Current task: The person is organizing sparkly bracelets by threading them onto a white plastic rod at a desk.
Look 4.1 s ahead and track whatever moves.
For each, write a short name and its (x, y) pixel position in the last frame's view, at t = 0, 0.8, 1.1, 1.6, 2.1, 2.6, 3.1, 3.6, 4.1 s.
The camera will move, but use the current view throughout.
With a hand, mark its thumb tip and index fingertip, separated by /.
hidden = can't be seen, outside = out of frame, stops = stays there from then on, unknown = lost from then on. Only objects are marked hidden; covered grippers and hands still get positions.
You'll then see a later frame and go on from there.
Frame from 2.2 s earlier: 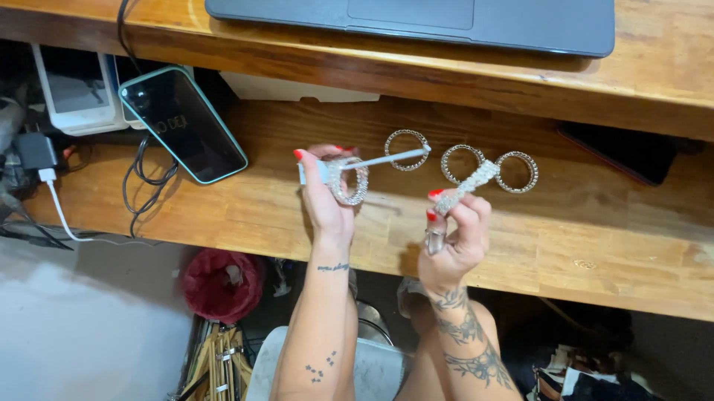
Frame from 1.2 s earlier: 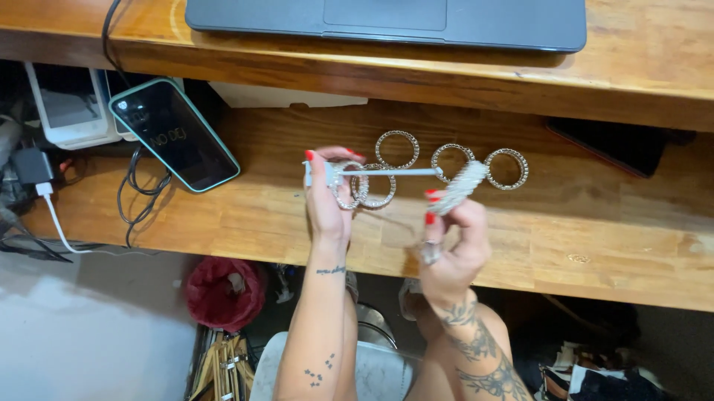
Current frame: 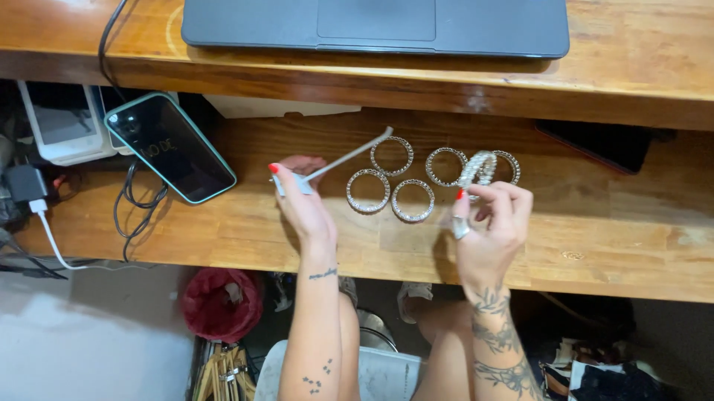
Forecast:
white plastic rod: (338, 162) (355, 165) (389, 173) (387, 169) (367, 169) (342, 165) (337, 165) (325, 163) (353, 164)
sparkly bracelet: (392, 156) (392, 156) (392, 156) (392, 156) (392, 156) (402, 154) (346, 163) (318, 170) (336, 176)
sparkly bracelet: (446, 167) (446, 167) (446, 167) (445, 164) (398, 167) (320, 183) (317, 181) (307, 181) hidden
sparkly bracelet: (501, 169) (509, 171) (513, 153) (355, 186) (336, 185) (308, 187) (304, 185) (296, 187) hidden
sparkly bracelet: (368, 190) (368, 190) (368, 190) (368, 190) (368, 190) (368, 190) (368, 190) (385, 176) (350, 174)
sparkly bracelet: (476, 175) (462, 206) stops
left hand: (272, 167)/(303, 160) (284, 162)/(318, 160) (325, 157)/(361, 158) (318, 160)/(360, 151) (303, 159)/(340, 152) (271, 168)/(309, 158) (269, 167)/(308, 157) (257, 170)/(297, 159) (283, 163)/(324, 157)
right hand: (467, 195)/(469, 188) (507, 195)/(511, 191) (497, 174)/(506, 169) (427, 182)/(438, 172) (431, 172)/(429, 160) (400, 177)/(403, 172) (415, 162)/(411, 152) (386, 187)/(388, 185) (403, 175)/(408, 173)

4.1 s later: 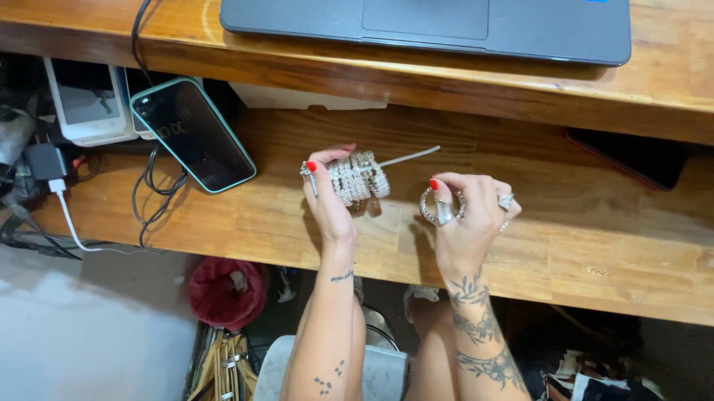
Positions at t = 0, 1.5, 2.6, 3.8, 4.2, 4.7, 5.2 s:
white plastic rod: (379, 165) (397, 173) (414, 181) (400, 169) (398, 170) (334, 165) (352, 166)
sparkly bracelet: (361, 176) hidden hidden hidden hidden (332, 181) (410, 166)
sparkly bracelet: (375, 175) (382, 179) hidden (393, 177) (393, 174) (395, 150) (395, 150)
sparkly bracelet: (442, 205) (394, 177) (414, 186) (486, 151) (448, 139) stops
sparkly bracelet: (501, 222) (506, 166) (427, 187) (507, 159) stops
left hand: (308, 160)/(349, 155) (321, 161)/(362, 159) (339, 161)/(381, 161) (326, 156)/(364, 153) (324, 159)/(360, 154) (263, 170)/(299, 162) (285, 161)/(323, 155)
right hand: (431, 179)/(435, 177) (491, 186)/(520, 186) (426, 205)/(462, 160) (472, 176)/(479, 166) (394, 198)/(395, 192) (410, 174)/(409, 158) (407, 194)/(412, 187)

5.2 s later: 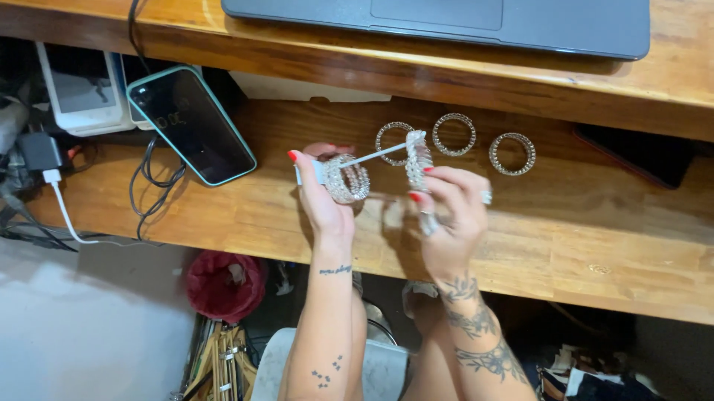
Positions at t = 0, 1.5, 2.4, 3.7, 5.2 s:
white plastic rod: (357, 160) (393, 151) (402, 175) (397, 164) (389, 166)
sparkly bracelet: (417, 162) (404, 190) stops
sparkly bracelet: (354, 178) (450, 176) (450, 176) (450, 176) (374, 177)
sparkly bracelet: (339, 180) (374, 181) (498, 203) (492, 198) (359, 178)
sparkly bracelet: (512, 154) (512, 154) (512, 154) (367, 186) (345, 184)
left hand: (289, 155)/(328, 149) (322, 154)/(359, 146) (346, 144)/(374, 153) (327, 148)/(367, 144) (311, 153)/(354, 146)
right hand: (413, 190)/(418, 182) (418, 211)/(423, 188) (487, 201)/(508, 202) (471, 213)/(487, 213) (459, 170)/(473, 138)

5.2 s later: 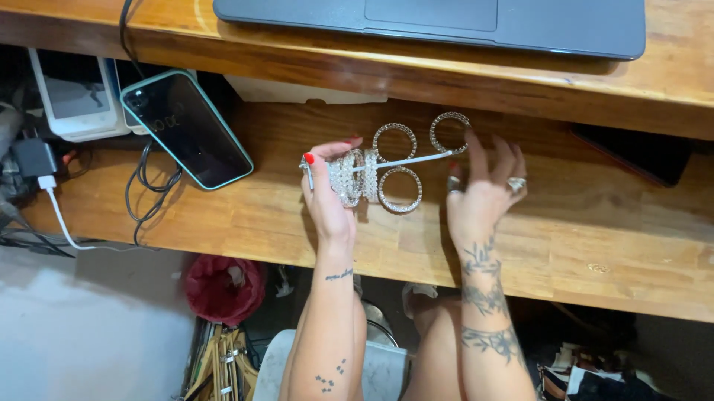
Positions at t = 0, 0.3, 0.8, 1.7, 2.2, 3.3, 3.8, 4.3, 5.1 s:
white plastic rod: (384, 165) (377, 164) (370, 164) (374, 161) (375, 159) (428, 181) (393, 166) (401, 180) (368, 159)
sparkly bracelet: (399, 189) (399, 189) (399, 189) (399, 189) (452, 172) (431, 188) (490, 156) (507, 159) (507, 159)
sparkly bracelet: (369, 176) (359, 173) (347, 178) hidden hidden hidden hidden hidden hidden
sparkly bracelet: (354, 178) (347, 176) (337, 181) hidden hidden hidden hidden hidden hidden
sparkly bracelet: (394, 144) (394, 144) (394, 144) (383, 173) (375, 166) (418, 187) (385, 174) (395, 183) (447, 151)
sparkly bracelet: (450, 133) (484, 141) (361, 175) (367, 172) hidden hidden hidden hidden (365, 171)
left hand: (305, 154)/(348, 146) (304, 151)/(344, 143) (293, 161)/(336, 148) (298, 157)/(340, 146) (299, 158)/(340, 146) (352, 159)/(394, 156) (317, 154)/(359, 145) (324, 154)/(369, 148) (292, 157)/(328, 150)
right hand: (455, 168)/(468, 136) (482, 159)/(489, 154) (454, 158)/(451, 144) (477, 168)/(462, 158) (456, 187)/(466, 186) (425, 177)/(444, 148) (469, 151)/(506, 128) (364, 207)/(388, 151) (443, 156)/(470, 135)

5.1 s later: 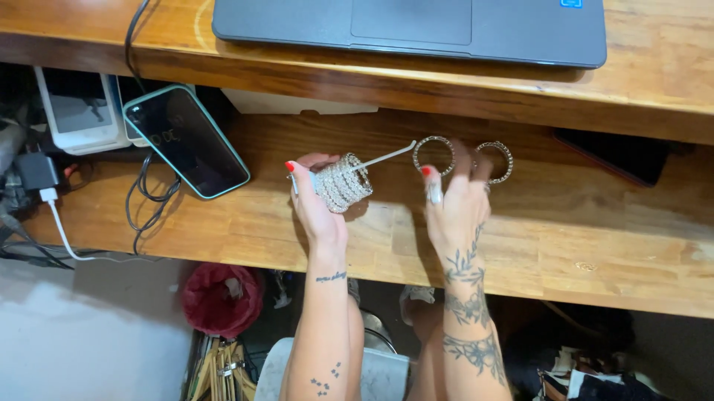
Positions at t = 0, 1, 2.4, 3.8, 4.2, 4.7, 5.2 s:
white plastic rod: (358, 166) (349, 168) (375, 174) (401, 197) (380, 181) (403, 185) (391, 164)
sparkly bracelet: (492, 163) (492, 163) (492, 163) (492, 163) (492, 163) (498, 169) (357, 190)
sparkly bracelet: hidden (345, 188) (388, 207) stops
sparkly bracelet: hidden (334, 190) (360, 195) hidden (432, 202) stops
sparkly bracelet: (356, 177) (404, 157) (376, 162) stops
sparkly bracelet: hidden (323, 192) (347, 195) (441, 197) (473, 213) (482, 218) (482, 218)
left hand: (286, 165)/(320, 157) (277, 167)/(312, 161) (311, 155)/(349, 151) (328, 166)/(371, 164) (310, 164)/(344, 163) (343, 164)/(374, 168) (319, 167)/(356, 157)
right hand: (429, 162)/(456, 141) (402, 163)/(433, 131) (341, 231)/(366, 177) (453, 178)/(456, 171) (499, 196)/(509, 179) (488, 182)/(495, 175) (455, 171)/(449, 166)

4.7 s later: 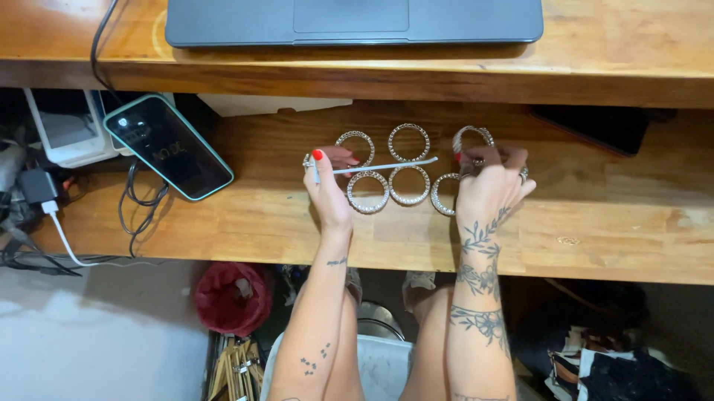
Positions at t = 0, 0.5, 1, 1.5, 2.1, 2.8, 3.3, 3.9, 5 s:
white plastic rod: (375, 167) (360, 148) (355, 149) (362, 152) (353, 150) (334, 148) (374, 173) (334, 157) (362, 156)
sparkly bracelet: (473, 146) (331, 175) (326, 177) (329, 177) hidden hidden hidden hidden hidden
sparkly bracelet: (367, 192) (367, 192) (367, 192) (367, 192) (367, 192) (363, 196) (461, 150) (329, 170) (344, 164)
sparkly bracelet: (408, 184) (408, 184) (408, 184) (408, 184) (458, 150) (321, 157) (351, 180) (319, 175) hidden
sparkly bracelet: (408, 144) (408, 144) (413, 138) (354, 169) (332, 175) (324, 180) hidden hidden hidden
sparkly bracelet: (448, 194) (448, 194) (448, 194) (448, 194) (448, 194) (448, 194) (448, 194) (448, 194) (464, 133)
left hand: (314, 150)/(347, 153) (291, 155)/(327, 144) (290, 158)/(324, 151) (295, 156)/(334, 149) (282, 156)/(314, 151) (266, 162)/(298, 149) (304, 152)/(346, 157) (262, 167)/(306, 151) (288, 153)/(333, 136)
right hand: (465, 160)/(471, 152) (422, 149)/(415, 144) (405, 156)/(407, 151) (419, 147)/(412, 139) (468, 139)/(477, 134) (367, 186)/(379, 177) (459, 153)/(462, 152) (363, 178)/(365, 172) (476, 145)/(502, 127)

